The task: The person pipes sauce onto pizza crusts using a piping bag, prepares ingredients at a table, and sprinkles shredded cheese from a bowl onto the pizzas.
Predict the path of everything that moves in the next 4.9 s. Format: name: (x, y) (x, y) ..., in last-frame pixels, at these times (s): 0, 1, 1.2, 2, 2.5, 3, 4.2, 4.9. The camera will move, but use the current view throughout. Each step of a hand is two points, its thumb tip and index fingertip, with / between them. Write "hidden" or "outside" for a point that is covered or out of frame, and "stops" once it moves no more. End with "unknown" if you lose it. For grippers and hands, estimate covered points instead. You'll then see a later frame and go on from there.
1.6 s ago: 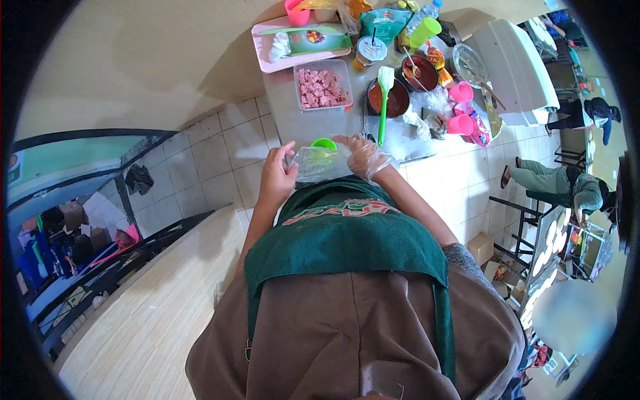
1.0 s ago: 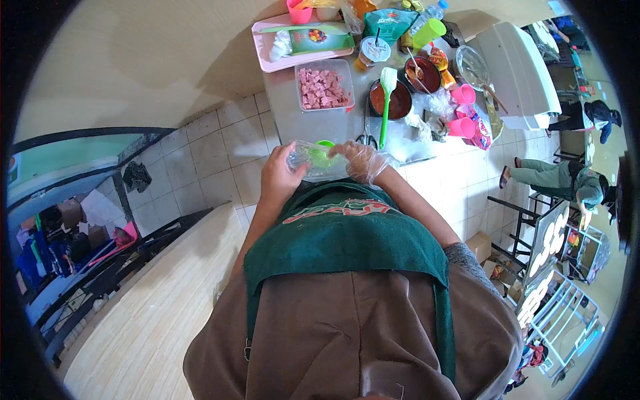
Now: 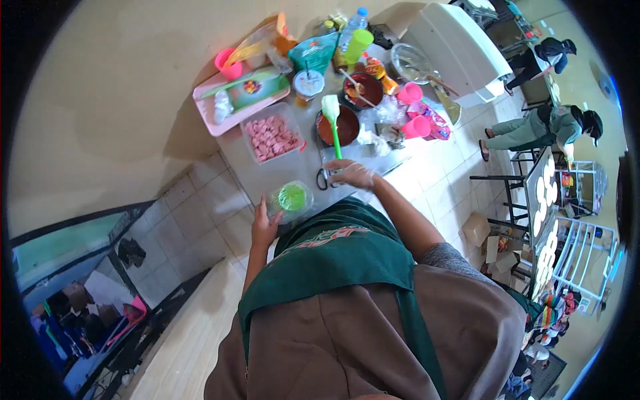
orange and red sauce pouch: (381, 75) (374, 59) (412, 51) (351, 174) (328, 201) (324, 197) (312, 194) (316, 198)
left hand: (281, 214)/(264, 197) (340, 188)/(324, 181) (388, 140)/(366, 126) (381, 179)/(360, 172) (383, 194)/(342, 204) (358, 197)/(330, 197) (300, 194)/(314, 185) (295, 196)/(308, 189)
right hand: (330, 179)/(326, 168) (385, 82)/(384, 78) (424, 79)/(423, 66) (384, 197)/(359, 190) (373, 216)/(353, 207) (320, 204)/(307, 193) (296, 191)/(292, 183) (296, 195)/(294, 187)

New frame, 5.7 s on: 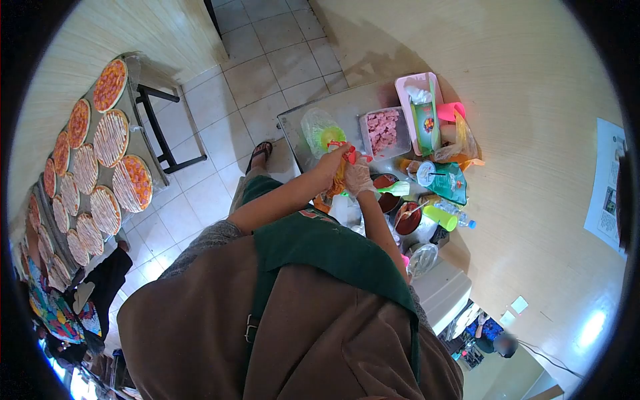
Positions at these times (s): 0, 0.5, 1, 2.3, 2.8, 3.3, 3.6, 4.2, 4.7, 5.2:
clear plastic piping bag: (323, 132) (323, 132) (323, 132) (323, 132) (323, 132) (323, 132) (323, 132) (323, 132) (326, 138) (343, 128)
orange and red sauce pouch: (340, 172) (349, 160) (354, 160) (344, 161) (345, 165) (359, 177) (404, 245) (425, 241) (409, 241) (409, 241)
left hand: (346, 145)/(351, 156) (352, 143)/(353, 150) (359, 156)/(354, 160) (349, 142)/(351, 152) (344, 139)/(349, 150) (362, 166)/(362, 185) (329, 150)/(331, 159) (310, 139)/(307, 140) (308, 121)/(305, 122) (326, 122)/(329, 105)
right hand: (343, 157)/(346, 154) (330, 185)/(333, 177) (347, 175)/(376, 160) (335, 171)/(349, 157) (339, 173)/(348, 169) (357, 190)/(366, 188) (404, 247)/(406, 244) (420, 224)/(421, 222) (340, 154)/(339, 153) (365, 131)/(370, 124)

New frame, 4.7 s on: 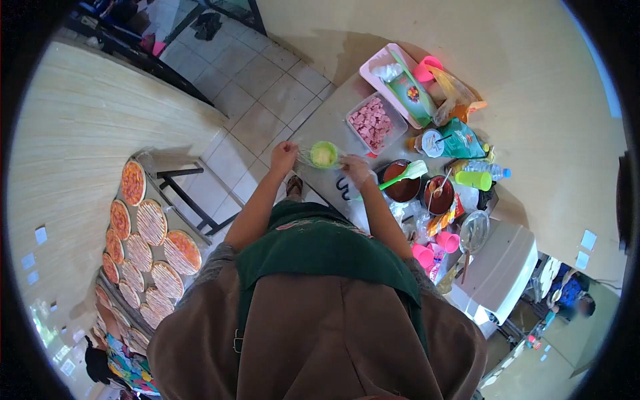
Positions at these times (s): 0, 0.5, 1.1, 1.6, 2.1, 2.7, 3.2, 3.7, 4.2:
green plastic cup: (323, 155) (323, 155) (334, 157) (331, 148) (338, 148) stops
clear plastic piping bag: (321, 155) (319, 141) (312, 147) (282, 177) (167, 235) (141, 270) (161, 266) (181, 262) (180, 262)
left hand: (296, 148)/(295, 150) (296, 146)/(294, 129) (331, 170)/(320, 151) (318, 180)/(275, 144) (159, 243)/(150, 236) (160, 274)/(168, 263) (166, 248)/(168, 248) (189, 251)/(192, 244) (201, 251)/(203, 244)
right hand: (341, 163)/(340, 162) (342, 134)/(344, 125) (327, 149)/(331, 145) (305, 169)/(304, 164) (188, 250)/(174, 225) (128, 259)/(137, 266) (137, 277)/(150, 276) (151, 259)/(163, 264) (140, 263)/(150, 260)

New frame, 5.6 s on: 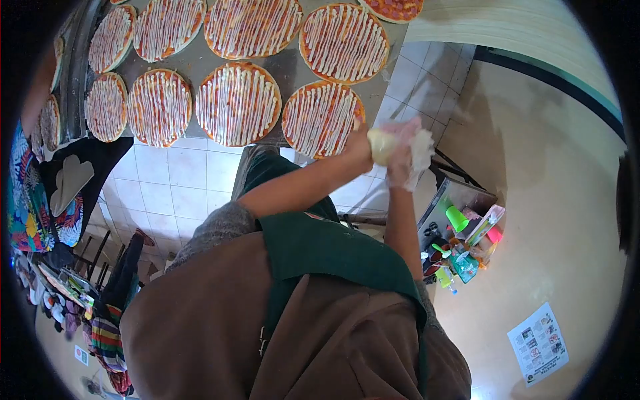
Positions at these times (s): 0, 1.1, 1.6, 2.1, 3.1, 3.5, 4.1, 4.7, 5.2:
clear plastic piping bag: (393, 146) (381, 166) (373, 151) (359, 172) (523, 114) (507, 34) outside outside outside
left hand: (365, 128)/(372, 130) (359, 141)/(370, 145) (348, 129)/(358, 132) (336, 150)/(344, 152) (480, 69)/(490, 78) (461, 8)/(472, 10) outside outside outside
right hand: (407, 127)/(389, 131) (392, 152)/(388, 147) (369, 148)/(381, 123) (362, 155)/(371, 142) (572, 132)/(548, 136) (545, 25)/(532, 41) outside outside outside

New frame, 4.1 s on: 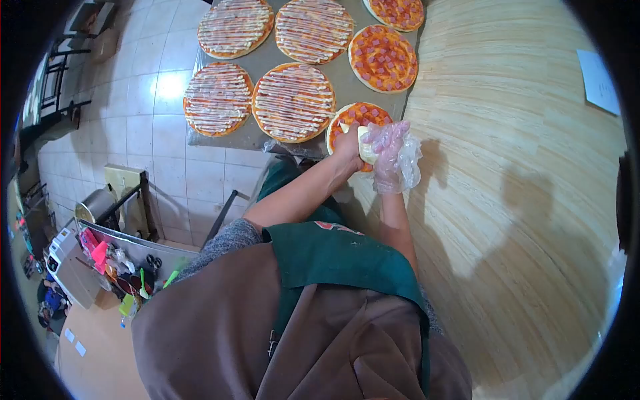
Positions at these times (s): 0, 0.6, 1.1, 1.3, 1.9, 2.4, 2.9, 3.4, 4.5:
clear plastic piping bag: (380, 148) (375, 166) (385, 145) (381, 166) (379, 178) (391, 162) (399, 159) (391, 188) (410, 161)
left hand: (359, 126)/(368, 127) (355, 141)/(362, 144) (364, 127)/(375, 132) (362, 142)/(372, 144) (366, 151)/(373, 151) (376, 142)/(384, 148) (386, 147)/(389, 153) (378, 166)/(384, 171) (396, 144)/(395, 148)
right hand: (394, 130)/(381, 141) (388, 136)/(375, 144) (381, 136)/(395, 121) (387, 137)/(401, 127) (380, 152)/(392, 144) (392, 143)/(404, 129) (402, 144)/(406, 137) (399, 166)/(411, 156) (414, 145)/(426, 131)

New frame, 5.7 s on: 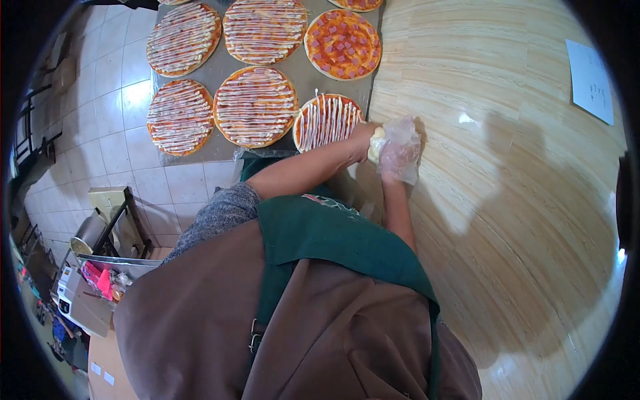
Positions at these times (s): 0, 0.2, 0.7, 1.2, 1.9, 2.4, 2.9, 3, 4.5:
clear plastic piping bag: (388, 146) (381, 166) (385, 139) (359, 61) (361, 73) (369, 58) (376, 49) (370, 84) (394, 51)
left hand: (382, 130)/(384, 138) (383, 146)/(386, 156) (382, 112)/(389, 121) (334, 38)/(339, 45) (342, 47)/(346, 50) (346, 38)/(355, 44) (353, 28)/(357, 41) (347, 53)/(355, 65) (368, 30)/(382, 44)
right hand: (390, 133)/(395, 122) (381, 147)/(393, 137) (388, 127)/(398, 112) (359, 48)/(369, 43) (364, 44)/(370, 48) (368, 34)/(377, 25) (375, 38)/(382, 30) (370, 68)/(377, 56) (395, 36)/(410, 39)

